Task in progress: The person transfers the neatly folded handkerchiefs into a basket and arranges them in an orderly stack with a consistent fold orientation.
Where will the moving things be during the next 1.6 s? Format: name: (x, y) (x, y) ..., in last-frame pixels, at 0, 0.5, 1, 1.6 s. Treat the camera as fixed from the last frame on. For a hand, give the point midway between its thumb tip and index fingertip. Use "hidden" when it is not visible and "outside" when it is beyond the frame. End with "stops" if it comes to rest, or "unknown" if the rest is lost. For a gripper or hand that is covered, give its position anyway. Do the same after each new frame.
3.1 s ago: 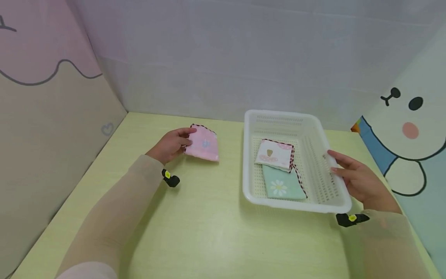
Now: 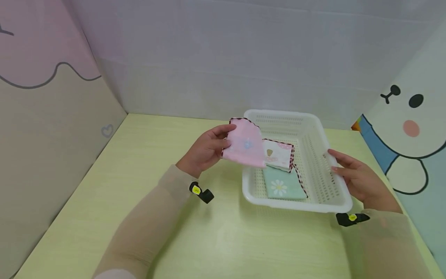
pink folded handkerchief: (245, 143) (259, 150) (270, 154) (284, 156)
left hand: (232, 135) (247, 141) (260, 144) (274, 146)

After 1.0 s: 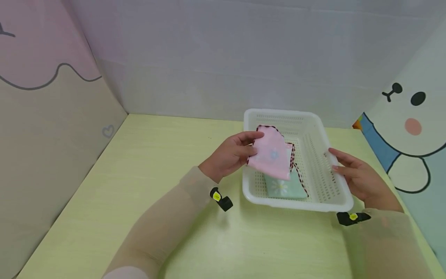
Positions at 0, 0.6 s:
pink folded handkerchief: (270, 153) (284, 156)
left hand: (260, 143) (274, 145)

